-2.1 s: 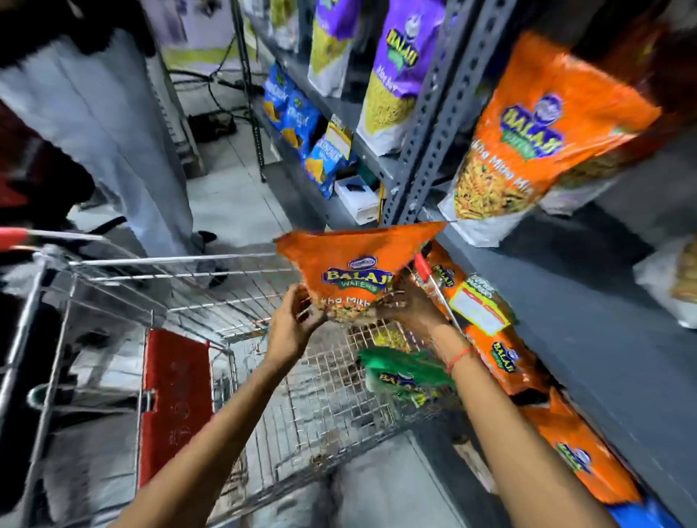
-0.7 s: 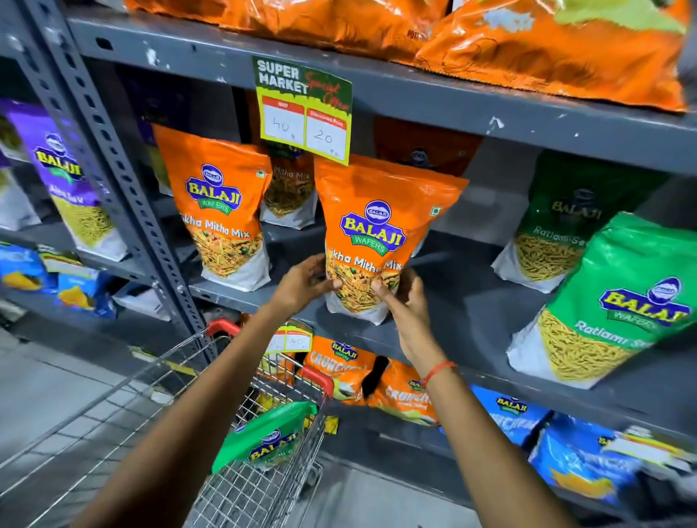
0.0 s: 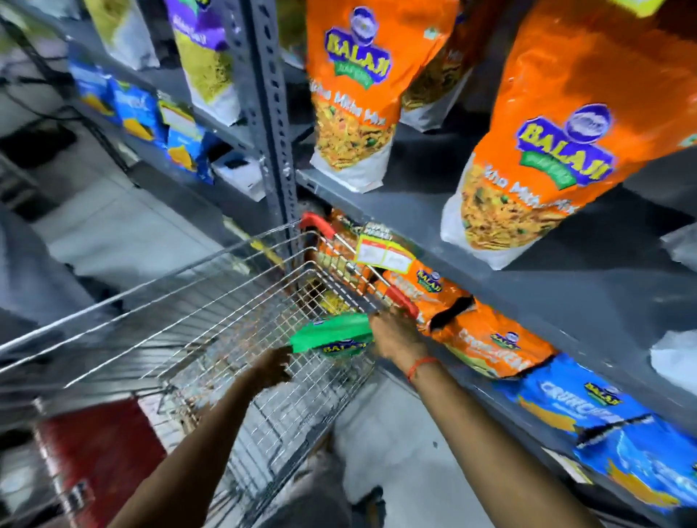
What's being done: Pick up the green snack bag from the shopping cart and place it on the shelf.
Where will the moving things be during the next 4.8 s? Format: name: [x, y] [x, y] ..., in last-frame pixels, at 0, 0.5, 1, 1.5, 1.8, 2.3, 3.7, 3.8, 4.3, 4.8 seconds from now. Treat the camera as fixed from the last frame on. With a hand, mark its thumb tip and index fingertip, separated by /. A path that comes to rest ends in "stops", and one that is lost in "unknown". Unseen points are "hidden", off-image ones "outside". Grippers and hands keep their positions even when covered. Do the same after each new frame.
green Balaji snack bag: [332, 335] [314, 316] [326, 321] [302, 292] [322, 253] [636, 331] outside outside outside outside
left hand: [281, 378]/[284, 357] [308, 347]/[303, 331] [307, 354]/[311, 338] [286, 335]/[278, 316] [293, 313]/[279, 291] [588, 434]/[567, 393] outside outside outside outside
right hand: [381, 332]/[375, 320] [329, 287]/[335, 276] [343, 353]/[346, 337] [317, 327]/[329, 302] [327, 309]/[352, 307] [649, 463]/outside outside outside outside outside

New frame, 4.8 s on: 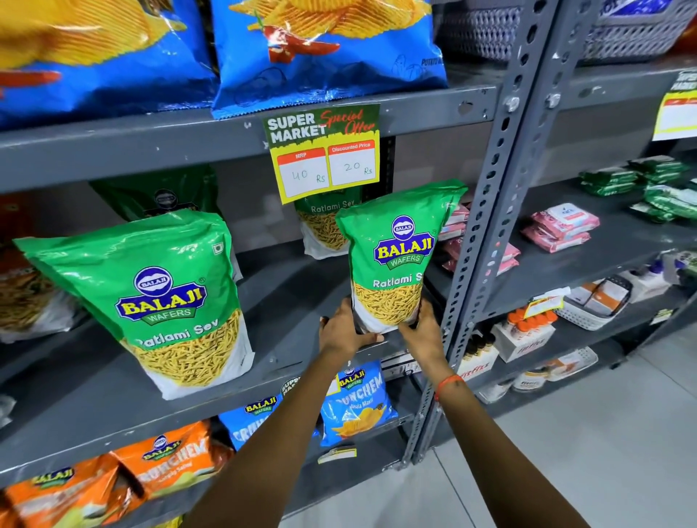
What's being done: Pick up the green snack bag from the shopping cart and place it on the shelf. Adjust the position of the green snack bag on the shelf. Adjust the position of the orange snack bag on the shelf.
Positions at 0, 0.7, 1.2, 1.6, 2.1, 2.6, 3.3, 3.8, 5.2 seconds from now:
green Balaji snack bag: [397, 256] [368, 310] [368, 310] [368, 310] [368, 310] [368, 310] [368, 310] [368, 310] hidden
green Balaji snack bag: [163, 303] [193, 303] [225, 293] [228, 298] [250, 288] stops
left hand: [385, 338]/[355, 303] [198, 371]/[124, 348] [192, 377]/[173, 366] [185, 384]/[146, 352] [17, 428]/outside outside outside outside outside
right hand: [396, 324]/[414, 304] [217, 362]/[257, 322] [213, 370]/[236, 346] [194, 364]/[237, 324] [10, 405]/[31, 358] outside outside outside outside

